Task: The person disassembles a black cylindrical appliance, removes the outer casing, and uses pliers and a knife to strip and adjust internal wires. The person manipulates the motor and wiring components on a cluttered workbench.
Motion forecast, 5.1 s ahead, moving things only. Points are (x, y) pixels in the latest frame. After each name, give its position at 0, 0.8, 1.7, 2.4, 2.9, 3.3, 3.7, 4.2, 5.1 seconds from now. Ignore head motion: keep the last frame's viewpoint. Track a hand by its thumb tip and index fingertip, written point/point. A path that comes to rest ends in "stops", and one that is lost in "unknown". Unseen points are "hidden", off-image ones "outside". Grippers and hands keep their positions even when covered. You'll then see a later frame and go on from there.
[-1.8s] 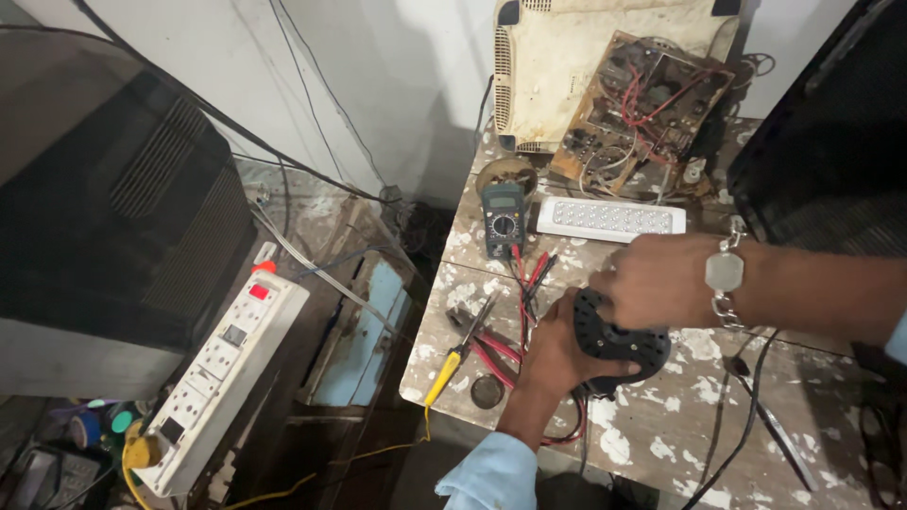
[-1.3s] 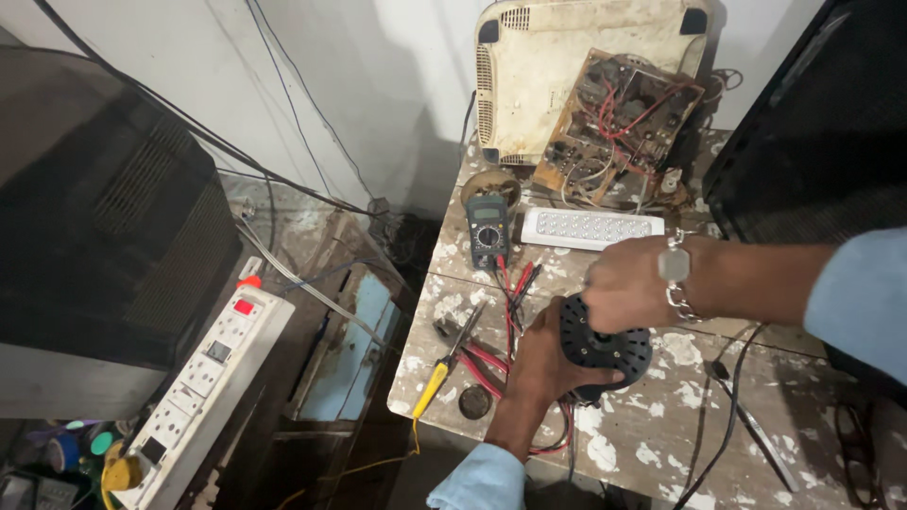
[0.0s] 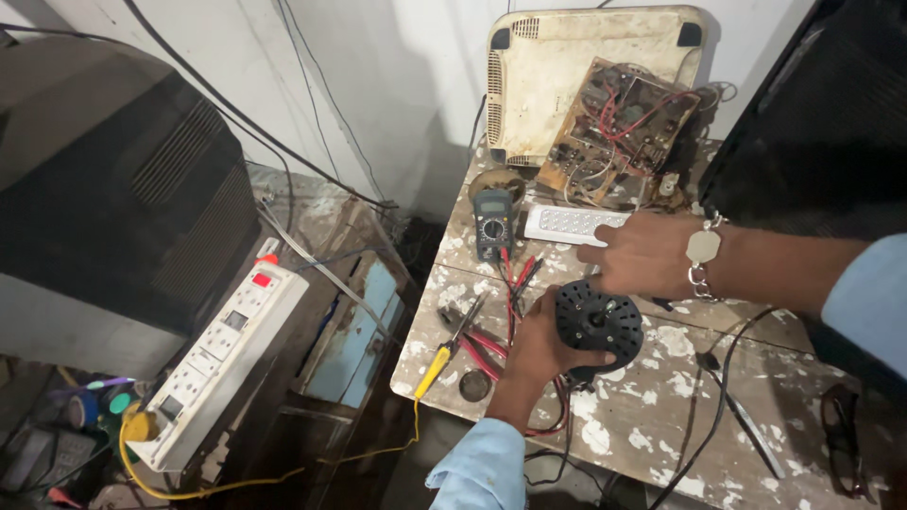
black cylindrical appliance casing: (598, 329) (602, 327) (609, 322) (580, 331) (608, 341) (629, 362) (624, 363) (627, 367) (636, 370)
yellow-handled screwdriver: hidden hidden (714, 270) (709, 341) (725, 333) (744, 348) (729, 346) (732, 352) (734, 308)
left hand: (610, 363)/(554, 284) (612, 361)/(558, 286) (623, 374)/(567, 278) (576, 345)/(535, 293) (555, 340)/(552, 320) (585, 375)/(594, 339) (598, 340)/(583, 348) (599, 328)/(572, 339) (600, 335)/(572, 335)
right hand: (634, 276)/(618, 276) (632, 284)/(630, 278) (713, 304)/(724, 295) (647, 368)/(665, 362) (672, 364)/(673, 346) (677, 377)/(687, 379) (673, 377)/(679, 379) (670, 390)/(674, 395) (684, 317)/(715, 333)

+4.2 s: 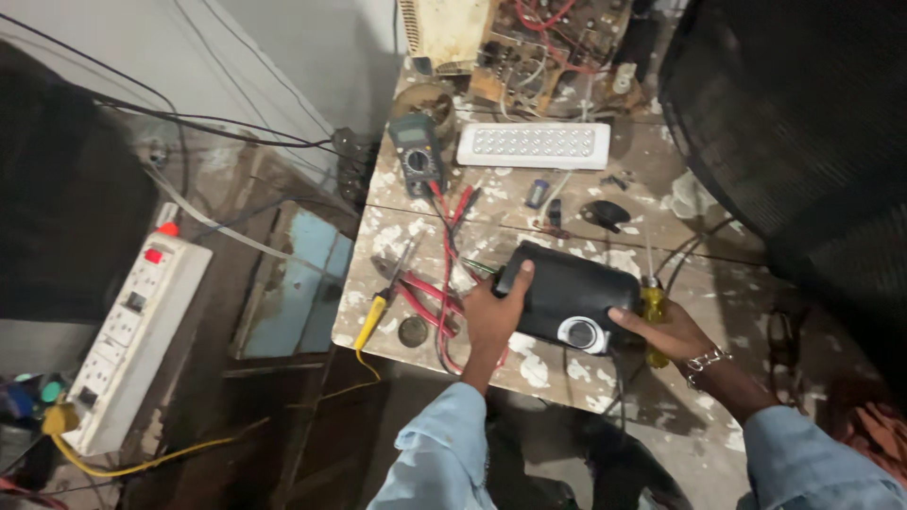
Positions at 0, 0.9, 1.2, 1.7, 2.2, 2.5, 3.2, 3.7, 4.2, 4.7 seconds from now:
black cylindrical appliance casing: (570, 297) (570, 306) (572, 309) (556, 323) (544, 317) (542, 317) (565, 320) (563, 321) stops
yellow-handled screwdriver: (652, 290) (666, 235) (645, 232) (645, 232) (645, 232) (645, 232) (645, 232) (645, 232) (645, 232) (648, 266)
left hand: (530, 265)/(510, 275) (528, 274)/(507, 272) (529, 276)/(507, 279) (531, 291)/(503, 267) (515, 288)/(505, 282) (518, 293)/(510, 281) (541, 305)/(497, 273) (535, 284)/(512, 267) (531, 281)/(516, 271) (521, 278)/(503, 266)
right hand: (616, 316)/(626, 318) (638, 235)/(672, 248) (582, 280)/(602, 251) (572, 366)/(573, 274) (559, 360)/(572, 280) (555, 359)/(569, 284) (533, 278)/(528, 274) (531, 278)/(527, 275) (539, 274)/(539, 269) (629, 248)/(662, 243)

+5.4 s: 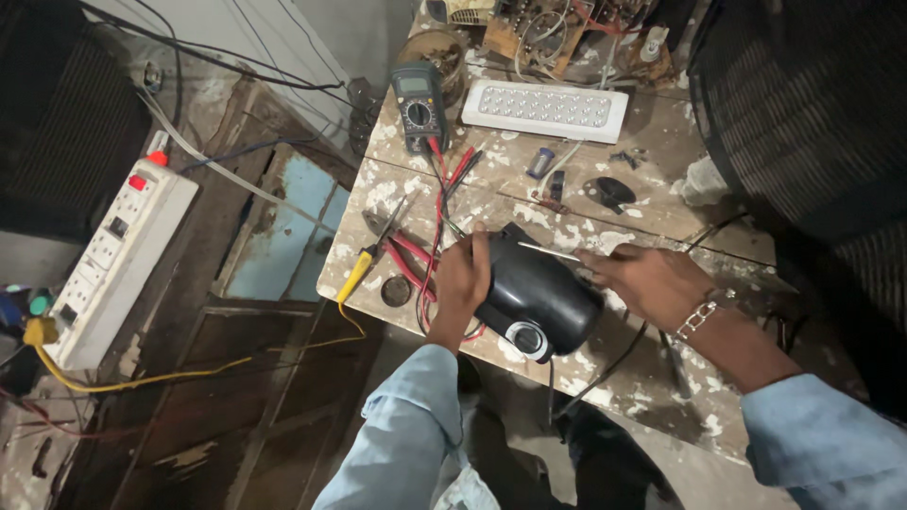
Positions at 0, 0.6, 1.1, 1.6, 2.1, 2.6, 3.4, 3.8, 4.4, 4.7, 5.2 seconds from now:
yellow-handled screwdriver: (578, 259) (571, 268) (555, 253) (566, 272) (574, 286) (572, 278) (566, 278) (572, 257) (570, 233) (614, 244) (586, 277)
left hand: (480, 227)/(486, 238) (476, 232)/(479, 252) (473, 230)/(483, 240) (477, 227)/(492, 236) (477, 215)/(486, 237) (480, 215)/(485, 239) (486, 214)/(485, 243) (485, 214)/(482, 235) (487, 212)/(487, 232) (480, 214)/(485, 233) (530, 241)/(505, 242)
right hand: (605, 284)/(575, 255) (570, 287)/(560, 263) (557, 273)/(542, 251) (585, 293)/(560, 251) (583, 303)/(572, 279) (580, 293)/(567, 266) (566, 294)/(556, 264) (568, 273)/(557, 257) (578, 249)/(574, 243) (608, 261)/(589, 243) (554, 332)/(572, 264)

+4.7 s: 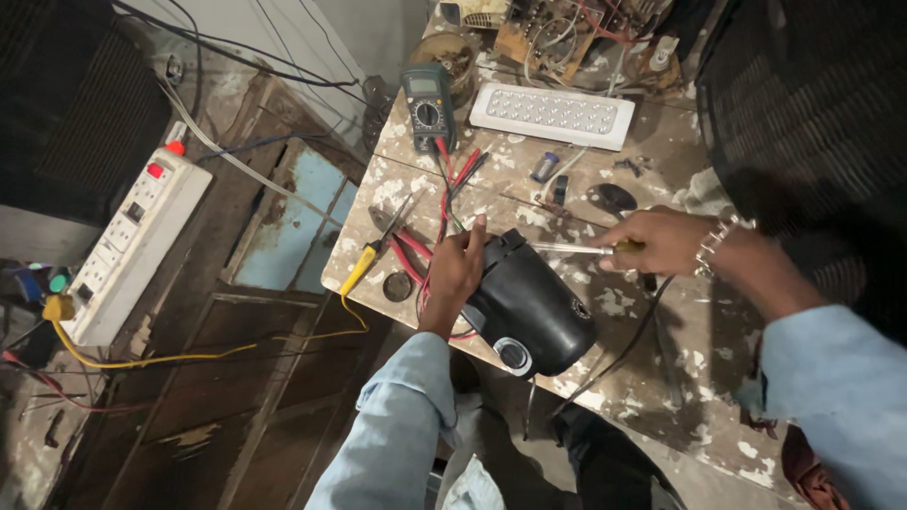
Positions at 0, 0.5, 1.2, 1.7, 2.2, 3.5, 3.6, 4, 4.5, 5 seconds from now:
black cylindrical appliance casing: (530, 306) (533, 307) (536, 298) (544, 287) (596, 298) (579, 284) (574, 284) (584, 279) (587, 279) (597, 279)
yellow-handled screwdriver: (609, 249) (580, 281) (584, 278) (625, 275) (686, 302) (641, 257) (629, 261) hidden hidden hidden
electric motor assembly with black end cap: hidden hidden hidden (480, 270) (502, 258) (478, 233) (478, 233) (483, 232) (486, 228) (516, 228)
left hand: (482, 215)/(487, 233) (530, 243)/(506, 243) (522, 235)/(505, 234) (506, 224)/(490, 233) (507, 214)/(487, 227) (476, 285)/(421, 250) (468, 293)/(403, 270) (469, 267)/(434, 254) (463, 252)/(442, 218) (485, 197)/(495, 183)
right hand: (605, 266)/(588, 247) (549, 333)/(571, 268) (560, 353)/(596, 269) (570, 327)/(625, 263) (625, 350)/(688, 293) (588, 307)/(652, 248) (579, 311)/(643, 261) (545, 327)/(552, 295) (567, 331)/(548, 298) (598, 340)/(595, 303)

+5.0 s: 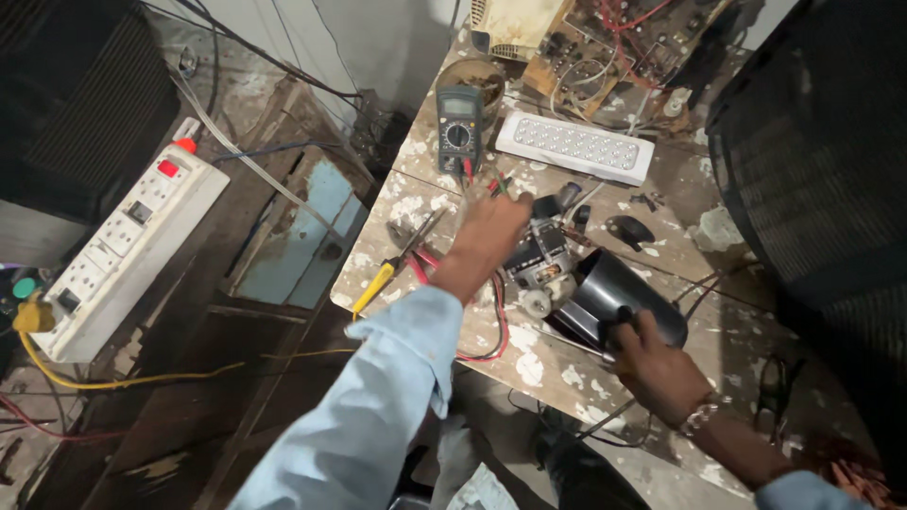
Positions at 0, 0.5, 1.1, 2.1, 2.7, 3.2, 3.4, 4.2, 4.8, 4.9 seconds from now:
black cylindrical appliance casing: (619, 306) (596, 323) (615, 334) (614, 335) (616, 331) (611, 336) (607, 339) (611, 343) stops
yellow-handled screwdriver: hidden (659, 319) (689, 324) (680, 316) (698, 326) (688, 333) (682, 341) (678, 346) (694, 346) (693, 345)
electric motor assembly with black end cap: (539, 252) (518, 238) (527, 247) (530, 272) (531, 270) (522, 276) (524, 278) (513, 273) stops
left hand: (511, 221)/(520, 208) (513, 195)/(522, 175) (523, 208)/(531, 187) (517, 230)/(523, 221) (512, 243)/(511, 226) (492, 276)/(495, 238) (481, 276)/(495, 235) (609, 344)/(613, 334) (614, 347)/(615, 343) (609, 346)/(617, 346)
right hand: (620, 366)/(617, 329) (633, 367)/(632, 314) (664, 370)/(663, 339) (665, 338)/(662, 304) (677, 337)/(694, 305) (670, 335)/(686, 320) (663, 341)/(681, 334) (619, 354)/(685, 340) (627, 356)/(688, 341) (629, 358)/(692, 345)

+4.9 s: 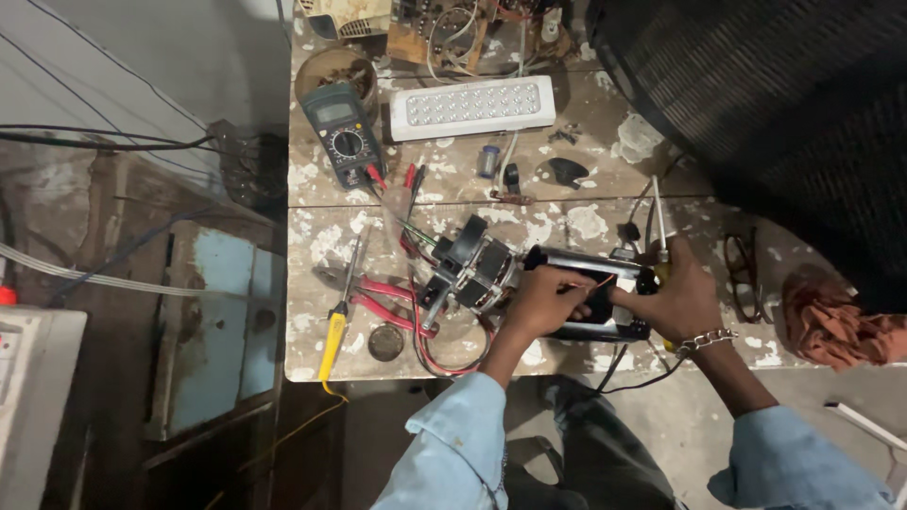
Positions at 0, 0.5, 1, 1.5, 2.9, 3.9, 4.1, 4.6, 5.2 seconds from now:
black cylindrical appliance casing: (592, 295) (590, 295) (591, 295) (592, 296) (589, 304) (603, 311) stops
yellow-handled screwdriver: (663, 258) (662, 259) (662, 259) (661, 259) (639, 276) (680, 263) (678, 263) (683, 252) (688, 297)
left hand: (588, 291)/(593, 287) (585, 283)/(599, 276) (577, 281)/(588, 275) (574, 280)/(583, 275) (576, 294)/(584, 282) (558, 281)/(557, 273) (561, 287)/(555, 274) (525, 293)/(522, 284) (417, 293)/(413, 277)
right hand: (613, 296)/(661, 257) (614, 294)/(661, 254) (608, 292)/(656, 253) (607, 290)/(656, 250) (604, 292)/(638, 261) (669, 269)/(683, 241) (661, 257)/(688, 238) (676, 234)/(689, 224) (478, 252)/(476, 235)

